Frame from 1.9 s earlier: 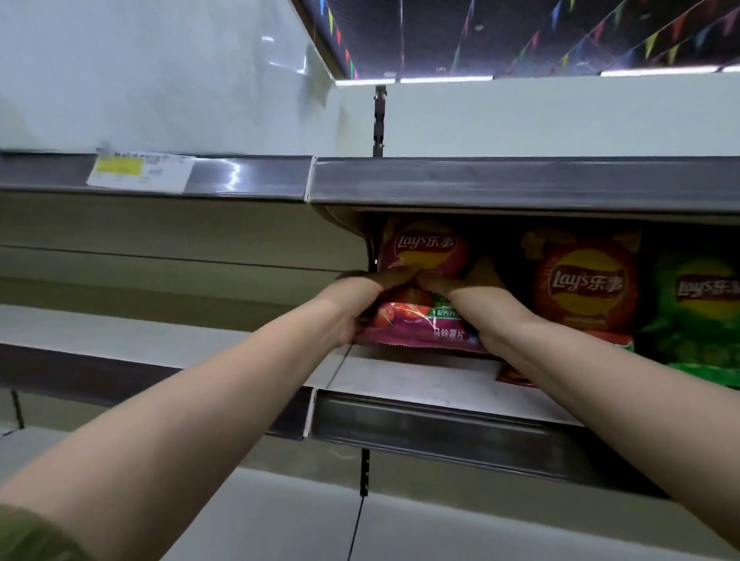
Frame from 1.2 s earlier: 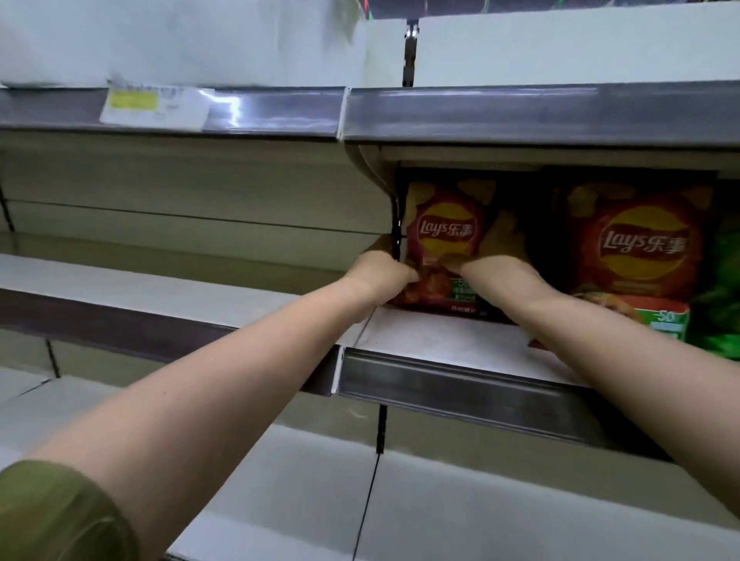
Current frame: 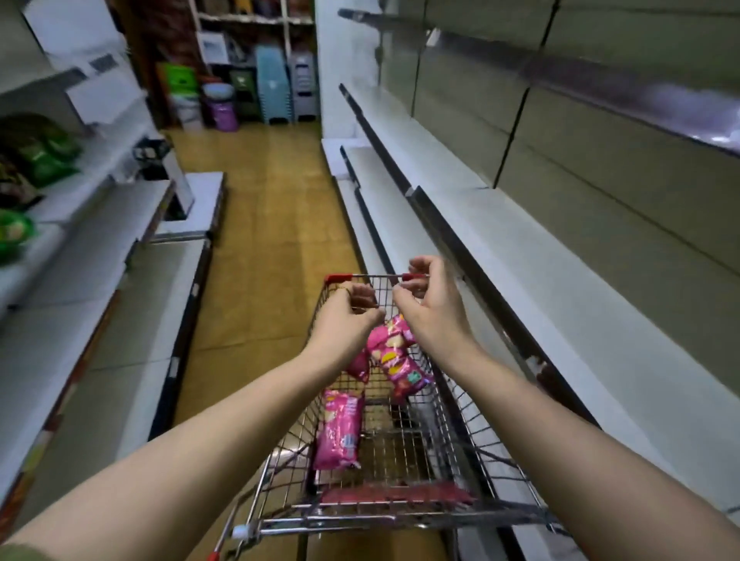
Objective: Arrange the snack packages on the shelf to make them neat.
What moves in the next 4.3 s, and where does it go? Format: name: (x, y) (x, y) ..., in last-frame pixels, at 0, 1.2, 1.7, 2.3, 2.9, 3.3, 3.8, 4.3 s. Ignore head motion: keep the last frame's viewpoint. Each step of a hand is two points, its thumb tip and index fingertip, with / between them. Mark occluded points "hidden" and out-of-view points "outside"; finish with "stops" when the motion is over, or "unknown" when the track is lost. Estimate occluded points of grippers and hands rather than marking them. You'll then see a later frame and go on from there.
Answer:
pink Lay's tomato chip bag: (340, 430) (345, 420) (370, 372) (354, 360) (355, 370) (356, 377) (353, 399) (347, 352)
pink Lay's tomato chip bag: (404, 371) (404, 371) (404, 371) (404, 371) (404, 371) (391, 360) (386, 369) (400, 313)
left hand: (379, 311)/(373, 297) (346, 406)/(336, 400) (367, 375)/(353, 373) (364, 351)/(359, 347) (369, 359)/(353, 364) (366, 374)/(349, 375) (365, 396)/(343, 389) (356, 367)/(329, 349)
right hand: (392, 289)/(404, 265) (330, 435)/(338, 439) (361, 388)/(386, 366) (393, 351)/(387, 339) (376, 373)/(373, 375) (384, 362)/(403, 355) (382, 376)/(402, 356) (384, 318)/(412, 301)

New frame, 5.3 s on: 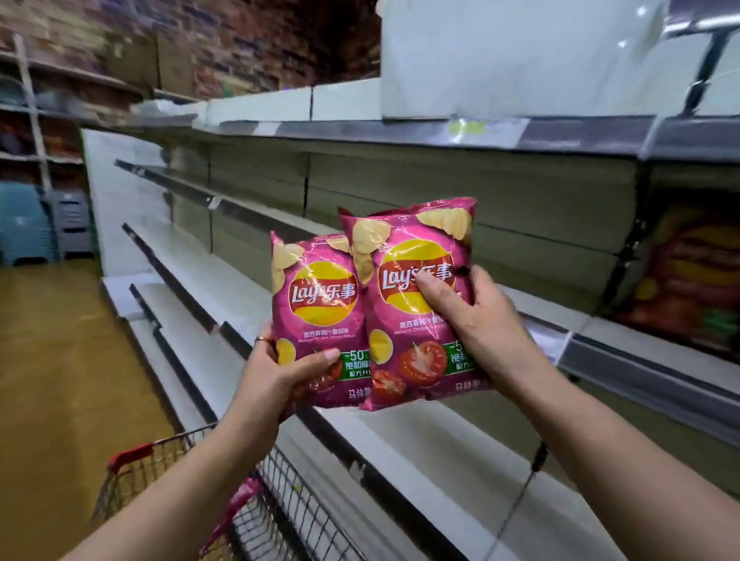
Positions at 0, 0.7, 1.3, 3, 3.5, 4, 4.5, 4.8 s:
pink Lay's tomato chip bag: (320, 320) (575, 293) (535, 265) (582, 230) (584, 222) (584, 222) hidden hidden
pink Lay's tomato chip bag: (416, 303) (736, 300) (721, 287) outside outside hidden hidden hidden
left hand: (344, 366)/(310, 321) (565, 335)/(540, 299) (531, 287)/(517, 267) (575, 248)/(562, 236) (499, 242)/(485, 220) (296, 311)/(273, 283) (153, 379)/(134, 365) (158, 399)/(145, 391)
right hand: (422, 280)/(430, 276) outside (727, 263)/outside (575, 259)/(617, 245) (515, 224)/(528, 212) (324, 264)/(338, 229) (182, 353)/(193, 325) (189, 381)/(199, 357)

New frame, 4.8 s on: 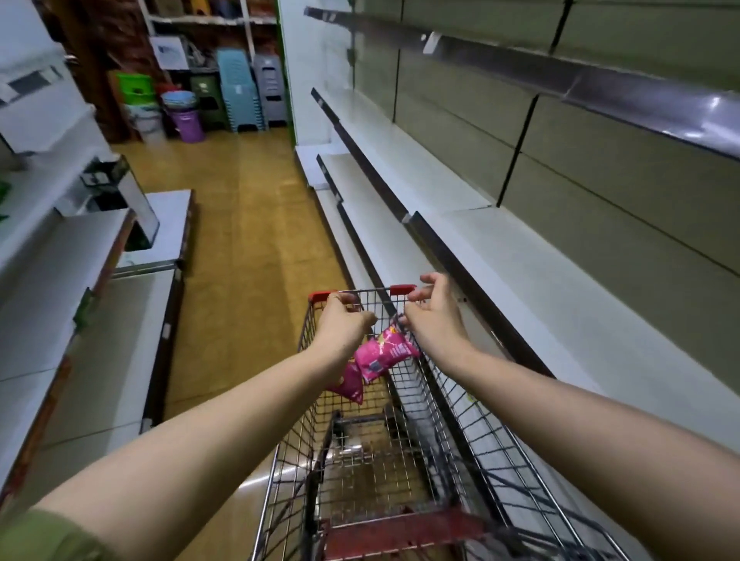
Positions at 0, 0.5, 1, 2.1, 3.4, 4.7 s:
pink Lay's tomato chip bag: (348, 382) (348, 382) (333, 365) (363, 392) (347, 410) (339, 350)
pink Lay's tomato chip bag: (385, 352) (385, 352) (385, 352) (385, 352) (385, 356) (371, 322)
left hand: (374, 318)/(358, 302) (364, 360)/(353, 351) (339, 393)/(331, 386) (375, 396)/(333, 383) (360, 408)/(347, 410) (351, 347)/(355, 357)
right hand: (407, 304)/(417, 274) (389, 352)/(393, 336) (344, 382)/(352, 361) (369, 369)/(357, 363) (388, 381)/(367, 343) (383, 333)/(379, 307)

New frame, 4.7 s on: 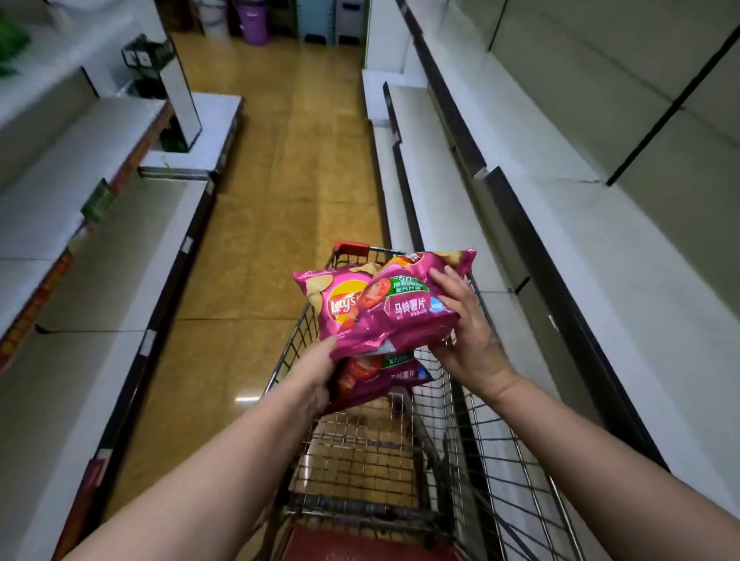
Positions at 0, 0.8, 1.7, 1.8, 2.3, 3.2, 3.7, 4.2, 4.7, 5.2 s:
pink Lay's tomato chip bag: (350, 330) (336, 277) outside hidden hidden hidden hidden hidden hidden hidden
pink Lay's tomato chip bag: (405, 303) (431, 290) hidden hidden hidden hidden hidden hidden hidden hidden
left hand: (368, 333)/(370, 346) (375, 294)/(352, 278) unknown
right hand: (418, 325)/(423, 287) (453, 286)/(450, 239) unknown

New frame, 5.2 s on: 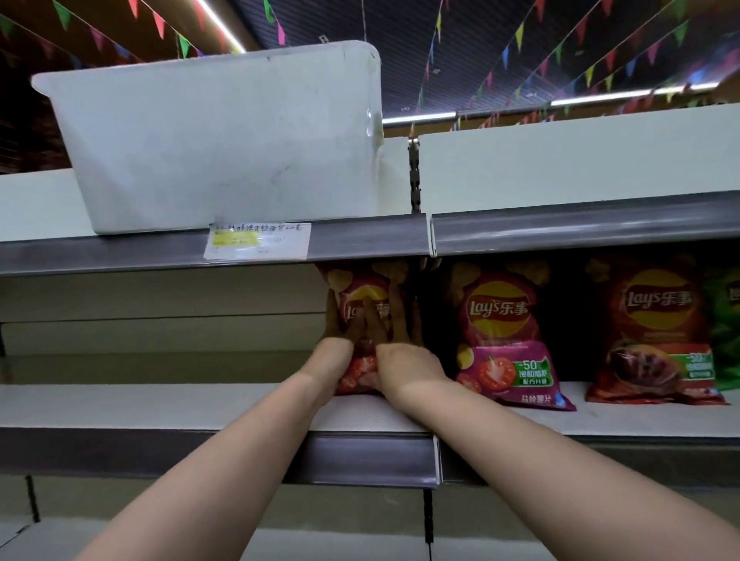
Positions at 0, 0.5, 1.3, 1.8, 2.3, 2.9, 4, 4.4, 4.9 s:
pink Lay's tomato chip bag: (504, 331) (500, 331) (502, 324) (478, 321) (485, 323) (459, 327) stops
red Lay's chip bag: (653, 327) (653, 327) (653, 327) (653, 327) (653, 327) (646, 330) (580, 320) (577, 319) (607, 316)
left hand: (365, 309)/(341, 287) (378, 319)/(332, 311) (513, 344)/(472, 332) (463, 349)/(446, 317) (492, 331)/(455, 294) (675, 334)/(619, 341) (597, 340)/(564, 333) (585, 342)/(554, 330) (651, 321)/(605, 295)
right hand: (359, 369)/(363, 324) (448, 332)/(459, 298) (497, 363)/(501, 269) (482, 359)/(492, 349) (545, 319)/(561, 271) (648, 291)/(636, 306) (625, 273)/(578, 295) (607, 318)/(612, 285) (727, 301)/(731, 255)

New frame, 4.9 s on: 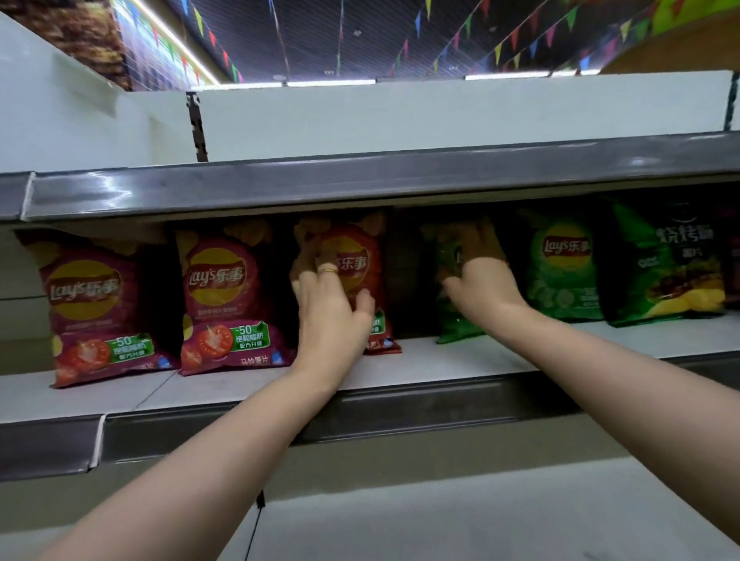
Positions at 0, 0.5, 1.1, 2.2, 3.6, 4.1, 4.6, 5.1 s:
red Lay's chip bag: (345, 283) (328, 289) stops
green Lay's cucumber chip bag: (563, 266) (563, 266) (563, 266) (543, 261) stops
dark green barbecue chip bag: (668, 259) (668, 259) (668, 259) (668, 259) (657, 252) (659, 255) (691, 250) (708, 253)
left hand: (361, 286)/(332, 263) (477, 332)/(443, 302) (467, 331)/(423, 263) (551, 305)/(499, 243) (664, 305)/(640, 220) (669, 303)/(633, 221) (713, 285)/(688, 208) outside
right hand: (440, 264)/(450, 222) (451, 309)/(457, 237) (463, 313)/(451, 244) (538, 267)/(551, 242) (650, 295)/(659, 219) (674, 291)/(662, 223) outside outside

